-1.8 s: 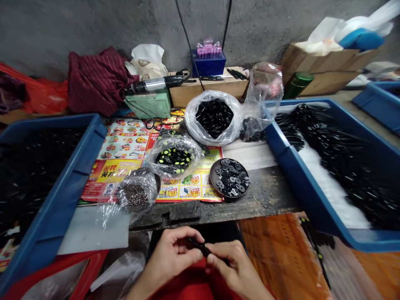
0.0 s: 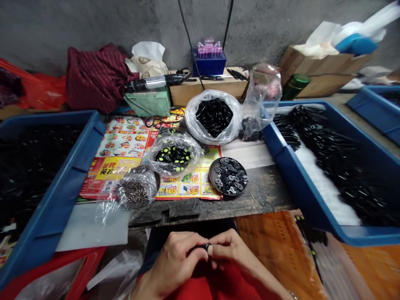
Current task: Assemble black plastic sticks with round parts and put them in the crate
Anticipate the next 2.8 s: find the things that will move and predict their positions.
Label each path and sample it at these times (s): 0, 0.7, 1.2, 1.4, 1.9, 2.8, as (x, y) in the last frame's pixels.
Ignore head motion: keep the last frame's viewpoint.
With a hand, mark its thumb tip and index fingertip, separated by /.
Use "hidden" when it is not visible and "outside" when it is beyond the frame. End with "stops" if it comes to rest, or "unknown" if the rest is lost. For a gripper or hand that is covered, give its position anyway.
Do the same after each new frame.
black plastic stick: (206, 247) (209, 257) (205, 249) (205, 247) (205, 249) (198, 240)
left hand: (201, 250)/(210, 252) (203, 257)/(208, 260) (198, 248)/(205, 247) (198, 248)/(206, 247) (199, 251)/(208, 255) (189, 244)/(197, 238)
right hand: (206, 248)/(206, 263) (210, 258)/(214, 279) (205, 252)/(206, 269) (203, 254)/(202, 264) (205, 249)/(209, 267) (200, 242)/(207, 263)

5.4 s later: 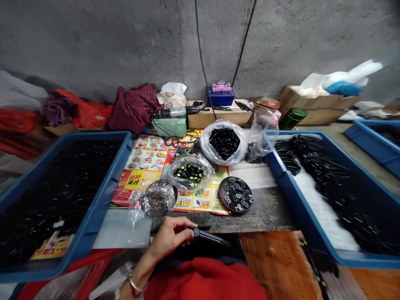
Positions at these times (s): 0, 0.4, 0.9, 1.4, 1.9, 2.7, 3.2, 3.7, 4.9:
black plastic stick: (205, 236) (205, 236) (209, 236) (208, 242) (208, 241) (209, 236) (207, 235) (207, 248) (209, 241)
left hand: (194, 234)/(197, 231) (193, 234)/(197, 230) (197, 236)/(202, 231) (204, 243)/(211, 241) (204, 245)/(213, 243) (204, 235)/(210, 234) (204, 235)/(208, 237) (202, 248)/(215, 246) (207, 245)/(210, 249)

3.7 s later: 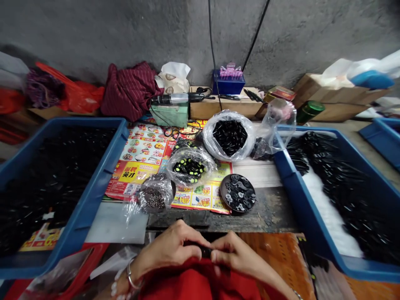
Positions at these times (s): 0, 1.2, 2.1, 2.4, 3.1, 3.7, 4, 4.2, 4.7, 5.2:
black plastic stick: (206, 252) (208, 243) (208, 242) (205, 242) (209, 250) (208, 242) (210, 241) (210, 242) (210, 252) (211, 250)
left hand: (200, 251)/(214, 249) (205, 247)/(208, 251) (201, 242)/(204, 241) (202, 243)/(209, 242) (202, 248)/(211, 247) (203, 240)/(208, 242) (205, 241)/(212, 241) (204, 241)/(213, 238) (203, 253)/(210, 252) (206, 255)/(214, 252)
right hand: (206, 253)/(216, 276) (208, 243)/(213, 263) (209, 246)/(215, 268) (207, 247)/(207, 262) (213, 246)/(209, 267) (213, 250)/(204, 245) (217, 249)/(208, 242) (217, 249)/(208, 239) (209, 259)/(209, 269) (214, 252)/(209, 266)

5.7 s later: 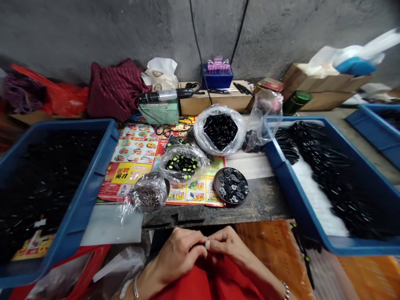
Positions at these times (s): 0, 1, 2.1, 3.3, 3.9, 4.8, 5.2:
black plastic stick: (206, 242) (169, 209) (180, 215) (192, 231) (191, 217) (203, 216) (208, 217)
small black part with green dot: hidden hidden (187, 206) (184, 273) (196, 247) (210, 217) (211, 217)
left hand: (202, 249)/(206, 251) (170, 210)/(176, 207) (181, 222)/(179, 212) (196, 239)/(191, 225) (192, 225)/(190, 215) (203, 222)/(201, 213) (207, 223)/(205, 215)
right hand: (204, 243)/(206, 261) (199, 210)/(192, 212) (188, 208)/(187, 205) (182, 278)/(177, 268) (173, 263)/(169, 258) (210, 221)/(206, 212) (212, 220)/(209, 212)

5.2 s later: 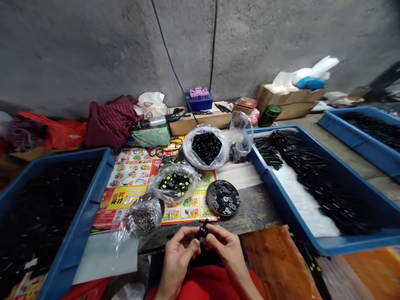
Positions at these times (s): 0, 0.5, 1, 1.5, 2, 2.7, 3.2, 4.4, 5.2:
right hand: (206, 235)/(203, 228) (207, 238)/(204, 231) (208, 234)/(204, 228) (206, 235)/(204, 230) (206, 237)/(204, 234) (208, 230)/(209, 234) (205, 232)/(206, 236) (207, 228)/(205, 229) (211, 226)/(208, 225)

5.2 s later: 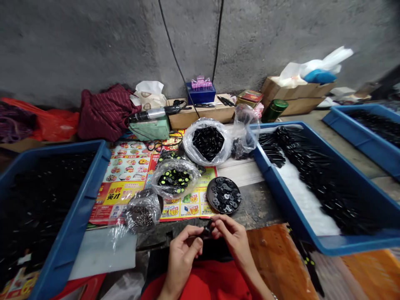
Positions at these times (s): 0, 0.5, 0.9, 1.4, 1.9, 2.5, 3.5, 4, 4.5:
small black part with green dot: (209, 227) (208, 230) (209, 232) (210, 233) (210, 232) (208, 229) (215, 220) (213, 225) (213, 224)
left hand: (204, 237)/(205, 233) (205, 238)/(206, 233) (206, 240)/(207, 236) (208, 242)/(209, 238) (208, 243)/(210, 239) (207, 239)/(207, 233) (207, 244)/(208, 235) (203, 246)/(204, 239) (202, 244)/(202, 242)
right hand: (212, 225)/(208, 223) (210, 228)/(210, 235) (209, 231)/(213, 242) (209, 233)/(215, 248) (209, 234)/(214, 249) (209, 230)/(210, 241) (209, 234)/(207, 233) (206, 239)/(203, 244) (206, 238)/(202, 240)

